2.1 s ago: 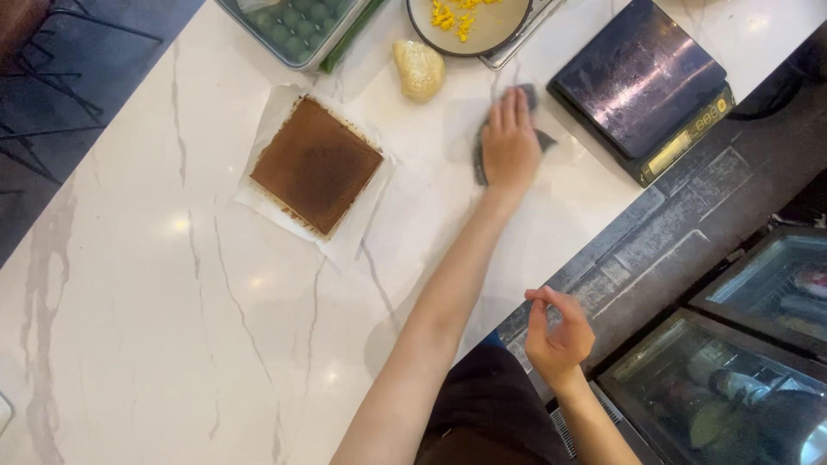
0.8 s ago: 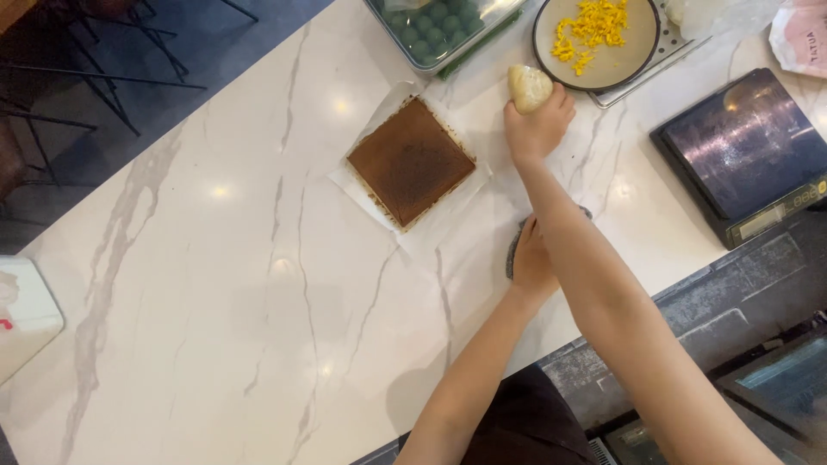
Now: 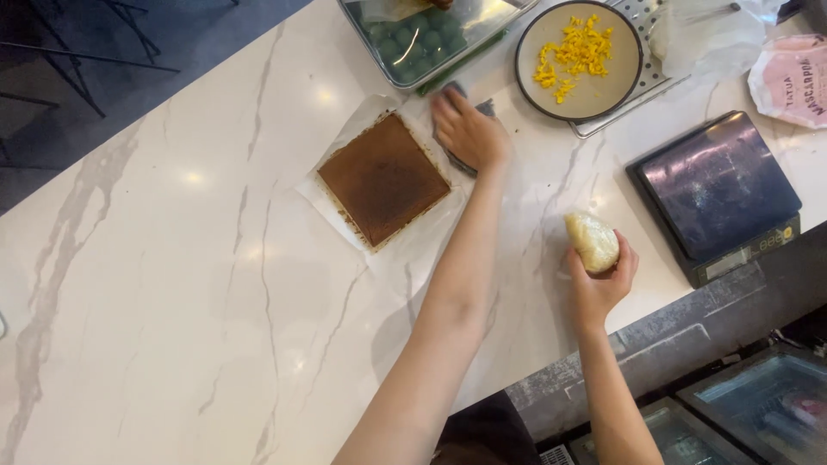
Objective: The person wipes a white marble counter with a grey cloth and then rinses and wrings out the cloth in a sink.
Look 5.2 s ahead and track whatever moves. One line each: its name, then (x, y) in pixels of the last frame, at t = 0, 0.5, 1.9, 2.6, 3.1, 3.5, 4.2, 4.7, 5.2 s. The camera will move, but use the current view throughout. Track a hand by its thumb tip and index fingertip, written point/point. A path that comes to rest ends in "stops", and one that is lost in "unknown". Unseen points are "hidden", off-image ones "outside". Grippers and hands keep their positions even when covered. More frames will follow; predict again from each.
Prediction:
grey cloth: (465, 129) (489, 145) (541, 179) (449, 323) (457, 283) (449, 168) (446, 121) (394, 281) (332, 310)
plastic-wrapped dough lump: (592, 242) (604, 243) (657, 333) (532, 157) (532, 166) stops
square brown cake on parchment paper: (384, 180) (384, 180) (384, 180) (384, 180) (362, 158) (345, 123) (329, 141) (329, 141) (315, 117)
left hand: (482, 106)/(448, 84) (505, 133)/(502, 98) (560, 172)/(563, 139) (464, 330)/(479, 301) (481, 283)/(493, 263) (461, 165)/(470, 138) (461, 110)/(473, 81) (411, 282)/(422, 255) (344, 303)/(351, 277)
right hand: (577, 246)/(617, 229) (586, 252)/(624, 236) (655, 353)/(674, 319) (515, 176)/(559, 144) (384, 200)/(380, 200) (329, 163)/(328, 164) (423, 315)/(419, 300) (422, 229)/(430, 200) (348, 155)/(351, 157)

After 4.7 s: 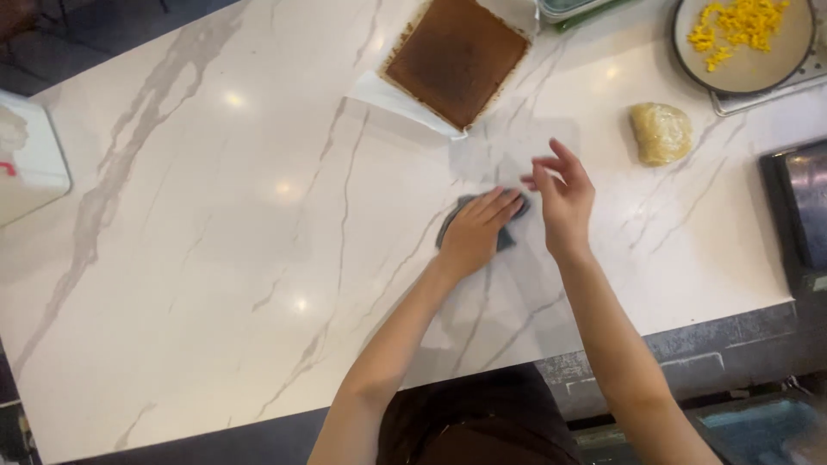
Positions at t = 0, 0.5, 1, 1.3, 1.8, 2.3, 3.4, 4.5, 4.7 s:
grey cloth: (482, 222) (412, 236) (468, 128) (593, 282) (251, 242) (354, 215) (177, 253) (326, 195) (278, 185)
square brown cake on parchment paper: (457, 58) (443, 30) (428, 10) stops
left hand: (498, 227)/(520, 201) (424, 233)/(442, 207) (494, 112)/(461, 76) (611, 293)/(633, 263) (252, 239)/(246, 220) (360, 206)/(342, 185) (166, 236)/(144, 228) (340, 193)/(347, 168) (298, 180)/(292, 156)
right hand: (537, 170)/(549, 143) (456, 84)/(457, 87) (569, 231)/(575, 202) (631, 315)/(646, 301) (567, 330)/(574, 322) (573, 373)/(581, 360) (390, 359)/(391, 341) (366, 207)/(372, 184) (360, 208)/(370, 184)

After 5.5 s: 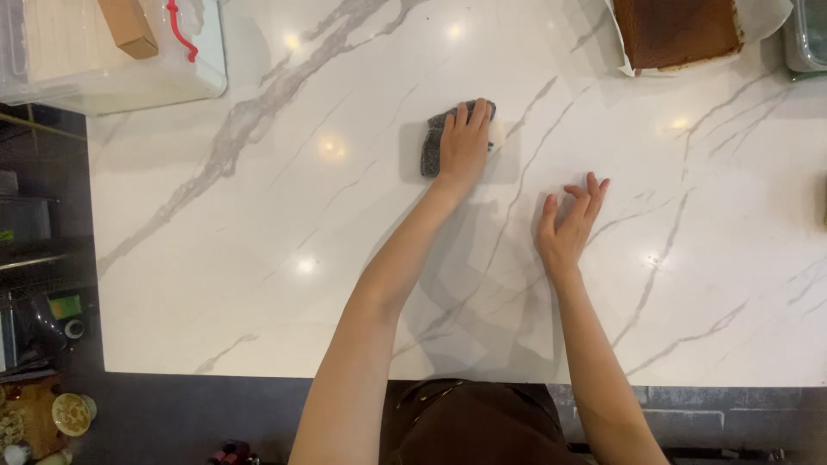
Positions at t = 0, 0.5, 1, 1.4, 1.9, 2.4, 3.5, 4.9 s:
grey cloth: (454, 138) (451, 144) (450, 155) (450, 150) (455, 142) (539, 164) (262, 18) (144, 153)
left hand: (480, 142)/(485, 110) (479, 139)/(484, 109) (480, 153)/(479, 122) (477, 143)/(478, 111) (483, 136)/(483, 108) (566, 181)/(592, 156) (277, 4)/outside (151, 141)/(140, 118)
right hand: (552, 198)/(564, 192) (545, 199)/(564, 190) (550, 198)/(562, 197) (550, 202)/(560, 201) (553, 209)/(560, 204) (511, 184)/(515, 159) (253, 52)/(246, 39) (111, 101)/(81, 74)

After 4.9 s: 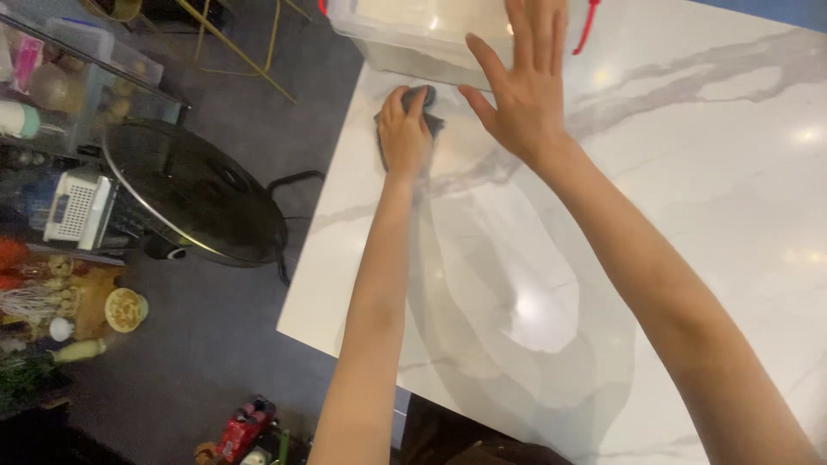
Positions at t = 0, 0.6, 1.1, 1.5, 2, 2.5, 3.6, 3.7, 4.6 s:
grey cloth: (407, 125) (372, 116) (377, 93) (429, 102) (506, 129) (450, 113) (355, 183) (388, 195) (353, 280)
left hand: (420, 116)/(425, 89) (384, 105)/(381, 75) (385, 73)/(373, 46) (442, 78)/(428, 53) (517, 129)/(527, 109) (467, 98)/(451, 73) (372, 173)/(363, 152) (407, 192)/(390, 170) (372, 285)/(371, 267)
right hand: (477, 78)/(481, 42) (435, 31)/outside (427, 25)/outside (425, 46)/outside (602, 316)/(618, 304) (610, 362)/(624, 348) (598, 380)/(610, 360) (608, 426)/(619, 406) outside

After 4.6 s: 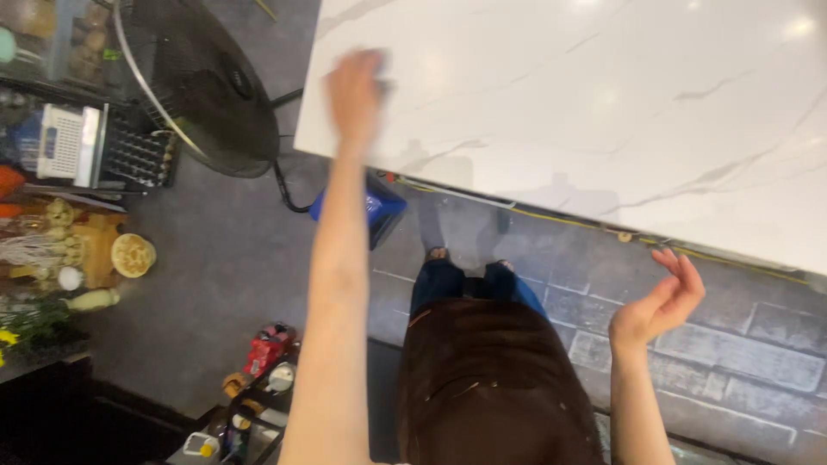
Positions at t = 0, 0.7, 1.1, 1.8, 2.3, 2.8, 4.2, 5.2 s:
grey cloth: (368, 80) (714, 242) (727, 251) outside (811, 268) (625, 422) outside outside
left hand: (388, 88)/(386, 60) (737, 246)/(766, 222) (732, 266)/(775, 268) outside outside (681, 421)/(651, 453) outside outside
right hand: (674, 279)/(683, 260) (751, 375)/(770, 359) (783, 395)/(804, 383) (776, 301)/(795, 291) outside outside outside outside

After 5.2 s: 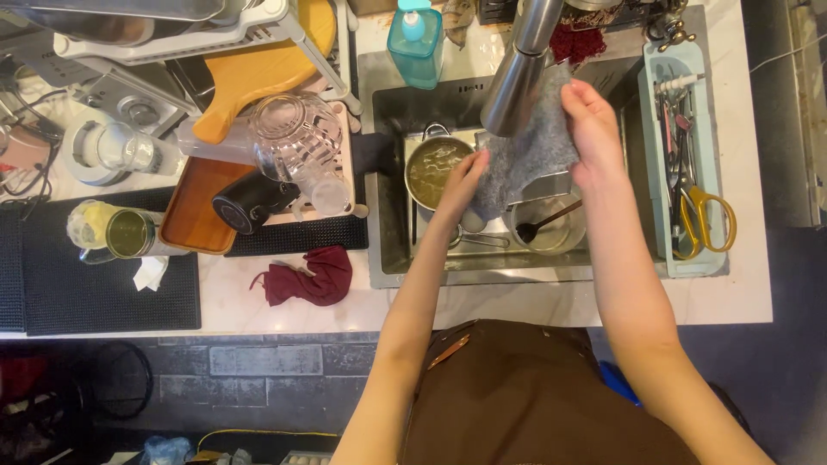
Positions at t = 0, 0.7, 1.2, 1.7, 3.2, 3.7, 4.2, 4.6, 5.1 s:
grey cloth: (530, 152) (574, 133) (544, 135) (521, 159) (469, 128) (492, 145) stops
left hand: (482, 152)/(483, 149) (500, 139)/(497, 122) (500, 116)/(504, 98) (542, 136)/(532, 146) (453, 103)/(457, 93) (455, 110)/(477, 104) (500, 129)/(504, 140) (487, 114)/(499, 110) (503, 121)/(500, 134)
right hand: (566, 87)/(558, 83) (654, 111)/(653, 104) (597, 141)/(591, 140) (517, 133)/(505, 142) (488, 141)/(490, 119) (481, 97)/(478, 98) (509, 105)/(506, 93) (509, 152)/(515, 132) (561, 77)/(575, 52)

